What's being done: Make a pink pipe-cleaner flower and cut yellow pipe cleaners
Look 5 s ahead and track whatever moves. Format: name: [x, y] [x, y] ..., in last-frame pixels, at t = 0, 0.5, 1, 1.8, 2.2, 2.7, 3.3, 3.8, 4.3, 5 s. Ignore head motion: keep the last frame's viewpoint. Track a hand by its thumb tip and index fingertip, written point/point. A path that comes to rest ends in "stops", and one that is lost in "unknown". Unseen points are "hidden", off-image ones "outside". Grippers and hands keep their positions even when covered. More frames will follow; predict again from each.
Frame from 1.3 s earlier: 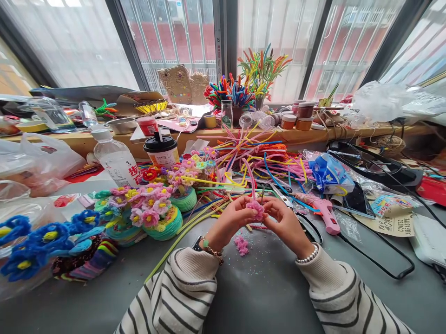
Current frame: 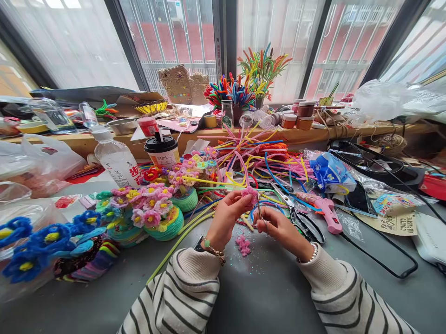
left hand: [251, 197]/[252, 193] [252, 198]/[250, 197] [246, 194]/[246, 191] [247, 194]/[241, 188] [248, 194]/[242, 188] [246, 194]/[237, 187] [250, 197]/[241, 189] [250, 195]/[239, 187] [249, 195]/[237, 186] [251, 197]/[246, 191]
right hand: [256, 222]/[255, 225] [255, 219]/[254, 225] [255, 217]/[260, 227] [256, 224]/[256, 230] [257, 224]/[256, 230] [257, 218]/[263, 226] [253, 220]/[261, 226] [261, 219]/[270, 225] [258, 223]/[270, 228] [264, 221]/[266, 231]

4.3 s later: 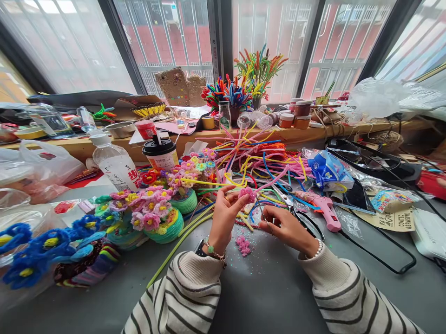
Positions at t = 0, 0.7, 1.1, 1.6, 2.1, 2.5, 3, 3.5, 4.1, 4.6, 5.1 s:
pink pipe-cleaner flower with stem: [247, 196] [248, 196] [246, 194] [248, 197] [249, 197] [244, 194] [244, 194] [228, 190] [242, 195] stops
left hand: [247, 196]/[236, 187] [249, 197]/[245, 192] [245, 195]/[243, 190] [248, 197]/[239, 187] [249, 196]/[238, 188] [244, 195]/[231, 186] [243, 194]/[232, 186] [229, 189]/[221, 186] [243, 193]/[229, 188] [247, 196]/[232, 189] [244, 194]/[230, 189]
right hand: [257, 223]/[270, 227] [262, 221]/[266, 231] [262, 220]/[272, 231] [256, 222]/[266, 228] [255, 221]/[269, 228] [260, 222]/[266, 229] [254, 223]/[269, 229] [264, 215]/[265, 231] [265, 219]/[257, 228] [258, 225]/[255, 234] [255, 220]/[267, 234]

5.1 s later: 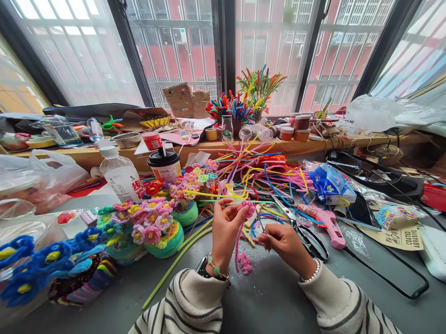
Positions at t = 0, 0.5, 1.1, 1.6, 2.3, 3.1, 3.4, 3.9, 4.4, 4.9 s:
pink pipe-cleaner flower with stem: [247, 210] [247, 210] [249, 209] [251, 211] [251, 214] [251, 214] [261, 225] [262, 223] [257, 223] [251, 214]
small metal scissors: [263, 229] [262, 232] [267, 227] [265, 230] [268, 234] [271, 231] [281, 211] [278, 211] [283, 208] [261, 229]
left hand: [246, 208]/[233, 201] [247, 209]/[235, 201] [248, 209]/[234, 201] [250, 209]/[237, 202] [249, 210]/[239, 202] [248, 210]/[239, 204] [260, 219]/[257, 213] [259, 220]/[259, 219] [261, 216]/[262, 217] [254, 211]/[254, 212]
right hand: [258, 235]/[270, 250] [258, 243]/[270, 249] [260, 236]/[274, 244] [257, 237]/[274, 248] [264, 245]/[280, 251] [264, 235]/[280, 251] [272, 219]/[275, 229] [270, 219]/[278, 231] [273, 218]/[272, 228] [257, 241]/[260, 246]

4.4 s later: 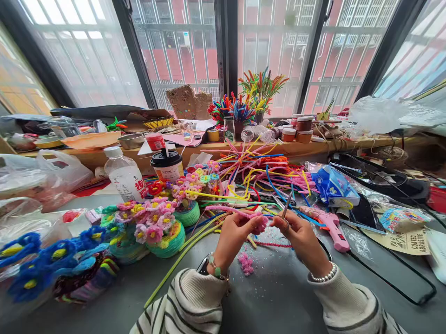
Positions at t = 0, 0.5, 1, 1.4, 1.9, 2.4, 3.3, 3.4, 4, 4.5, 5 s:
pink pipe-cleaner flower with stem: [259, 224] [252, 214] [250, 213] [250, 211] [247, 210] [246, 210] [248, 210] [250, 211] [248, 213] [248, 211] [260, 218]
small metal scissors: [285, 210] [262, 230] [265, 230] [263, 231] [263, 231] [263, 229] [262, 234] [262, 234] [273, 223] [270, 224] hidden
left hand: [262, 217]/[264, 218] [255, 212]/[256, 213] [253, 211]/[253, 211] [254, 212]/[249, 208] [249, 208]/[250, 210] [249, 208]/[248, 208] [250, 208]/[252, 209] [252, 209]/[254, 209] [252, 211]/[249, 207] [251, 210]/[252, 209] [263, 221]/[265, 221]
right hand: [275, 219]/[274, 229] [259, 242]/[261, 247] [258, 234]/[274, 249] [263, 242]/[267, 252] [265, 243]/[269, 255] [260, 238]/[271, 257] [264, 243]/[265, 256] [263, 242]/[266, 255] [265, 226]/[277, 240] [268, 230]/[273, 236] [268, 225]/[262, 218]

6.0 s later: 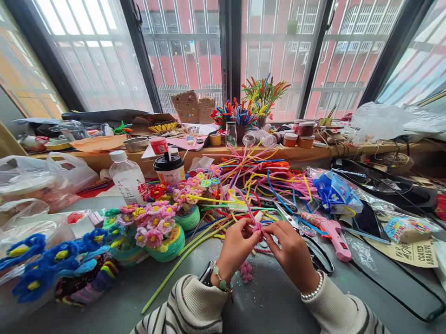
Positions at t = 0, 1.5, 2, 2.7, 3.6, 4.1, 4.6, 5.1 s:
pink pipe-cleaner flower with stem: [256, 228] [259, 226] [264, 232] [272, 226] [263, 233] [263, 230] [269, 231] [268, 229]
left hand: [264, 232]/[260, 228] [263, 225]/[260, 228] [263, 234]/[268, 234] [248, 214]/[254, 215] [270, 234]/[265, 235] [265, 230]/[261, 227] [271, 233]/[267, 232] [269, 232]/[271, 227]
right hand: [266, 234]/[262, 235] [267, 228]/[262, 229] [266, 230]/[264, 236] [275, 225]/[275, 226] [268, 235]/[269, 240] [268, 232]/[266, 235] [276, 234]/[274, 236] [272, 233]/[274, 238]

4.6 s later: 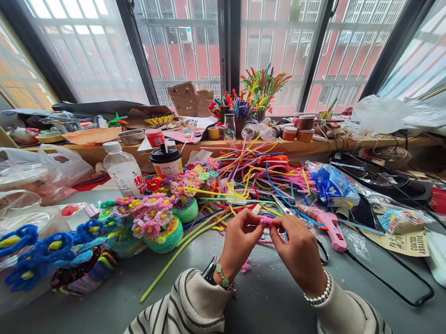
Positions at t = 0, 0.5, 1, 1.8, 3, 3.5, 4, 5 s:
pink pipe-cleaner flower with stem: [266, 222] [264, 220] [257, 215] [263, 222] [257, 218] [263, 215] [267, 222] [268, 225]
left hand: [268, 224]/[263, 223] [266, 223]/[267, 218] [259, 215]/[256, 210] [263, 224]/[264, 223] [261, 217]/[261, 213] [259, 216]/[262, 208] [269, 227]/[274, 226] [275, 227]/[274, 234]
right hand: [272, 225]/[270, 227] [269, 224]/[271, 229] [268, 220]/[264, 216] [266, 222]/[264, 226] [279, 218]/[282, 224] [265, 227]/[266, 234] [274, 228]/[271, 218] [270, 225]/[271, 225]

